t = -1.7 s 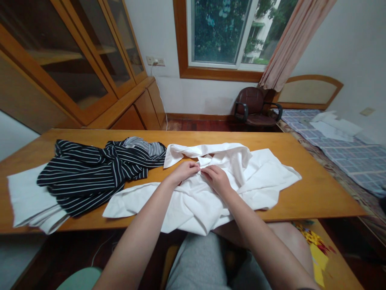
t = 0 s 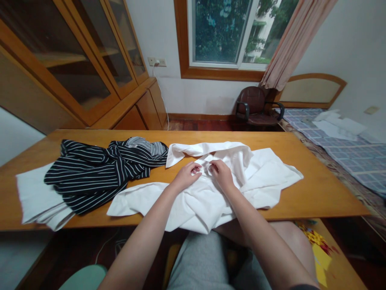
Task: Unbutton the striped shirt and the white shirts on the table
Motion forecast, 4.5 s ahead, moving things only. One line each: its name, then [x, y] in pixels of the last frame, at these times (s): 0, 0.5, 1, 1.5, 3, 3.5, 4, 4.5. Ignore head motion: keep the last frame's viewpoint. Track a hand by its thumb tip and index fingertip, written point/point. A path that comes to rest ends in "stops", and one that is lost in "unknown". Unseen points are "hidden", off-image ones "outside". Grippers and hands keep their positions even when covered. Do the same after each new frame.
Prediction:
white button-up shirt: [209, 184] [207, 183] [208, 179] [209, 179] [209, 178] stops
left hand: [201, 173]/[202, 169] [194, 170]/[198, 169] [206, 175]/[213, 172] [212, 176]/[212, 175] [209, 174]/[208, 175] [210, 171]/[209, 171] stops
right hand: [213, 166]/[209, 164] [218, 173]/[218, 166] [215, 178]/[214, 178] [217, 174]/[216, 176] [216, 174]/[215, 175] [212, 173]/[211, 173] [211, 170]/[207, 167] [209, 167]/[210, 168]

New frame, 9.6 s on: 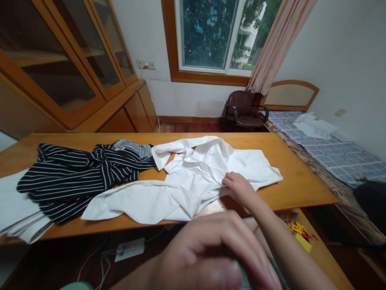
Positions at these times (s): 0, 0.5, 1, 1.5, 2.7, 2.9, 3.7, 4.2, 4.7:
left hand: [232, 271]/[262, 287] [213, 192]/[214, 183] [218, 179]/[218, 178] [218, 176]/[218, 178] [215, 176]/[216, 177] [215, 176]/[215, 177] [215, 177]/[216, 174] [212, 182]/[212, 182] [210, 180]/[211, 181]
right hand: [226, 187]/[225, 188] [226, 186]/[227, 191] [221, 183]/[222, 182] [221, 179]/[221, 180] [218, 177]/[217, 178] [217, 177]/[217, 179] [221, 176]/[220, 177] [220, 177]/[219, 178] [218, 179]/[218, 182]

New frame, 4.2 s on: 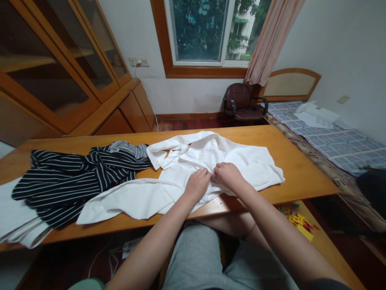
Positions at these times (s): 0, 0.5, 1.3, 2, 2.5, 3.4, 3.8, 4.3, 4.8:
left hand: [209, 179]/[209, 179] [207, 177]/[208, 178] [210, 178]/[209, 179] [207, 175]/[207, 176] [208, 171]/[217, 166] [211, 167]/[211, 168] [206, 158]/[208, 159] [211, 167]/[214, 165] [215, 166]/[213, 167]
right hand: [216, 174]/[216, 175] [215, 176]/[215, 179] [211, 174]/[210, 177] [221, 171]/[222, 169] [226, 188]/[224, 183] [225, 185]/[221, 186] [228, 181]/[224, 181] [223, 174]/[223, 172] [221, 170]/[220, 170]

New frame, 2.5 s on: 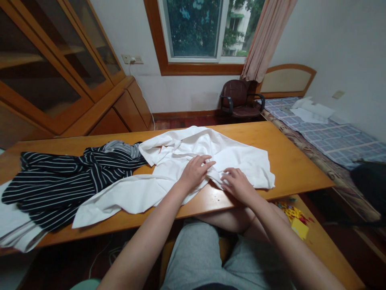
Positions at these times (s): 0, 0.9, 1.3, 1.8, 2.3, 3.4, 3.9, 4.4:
left hand: [206, 169]/[214, 163] [208, 165]/[209, 166] [203, 156]/[205, 157] [209, 165]/[211, 163] [213, 163]/[211, 164] [210, 171]/[210, 170] [208, 170]/[208, 172] [206, 170]/[207, 172]
right hand: [224, 185]/[221, 180] [222, 182]/[218, 183] [225, 178]/[222, 178] [220, 171]/[220, 169] [218, 168]/[217, 167] [211, 169]/[212, 171] stops

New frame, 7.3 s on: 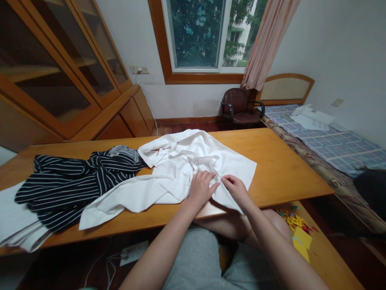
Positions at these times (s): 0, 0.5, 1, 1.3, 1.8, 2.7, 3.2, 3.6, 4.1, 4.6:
left hand: [218, 183]/[216, 177] [215, 184]/[215, 182] [215, 184]/[213, 185] [214, 183]/[215, 183] [213, 183]/[215, 183] [214, 184]/[214, 184] [212, 185]/[213, 186] [209, 183]/[209, 186] [224, 192]/[224, 192] [227, 202]/[230, 201]
right hand: [222, 179]/[221, 182] [218, 183]/[217, 184] [219, 183]/[218, 185] [218, 181]/[217, 185] [216, 182]/[216, 185] [216, 181]/[217, 184] [218, 180]/[220, 183] [242, 169]/[241, 172] [249, 167]/[249, 167] [217, 177]/[221, 163]

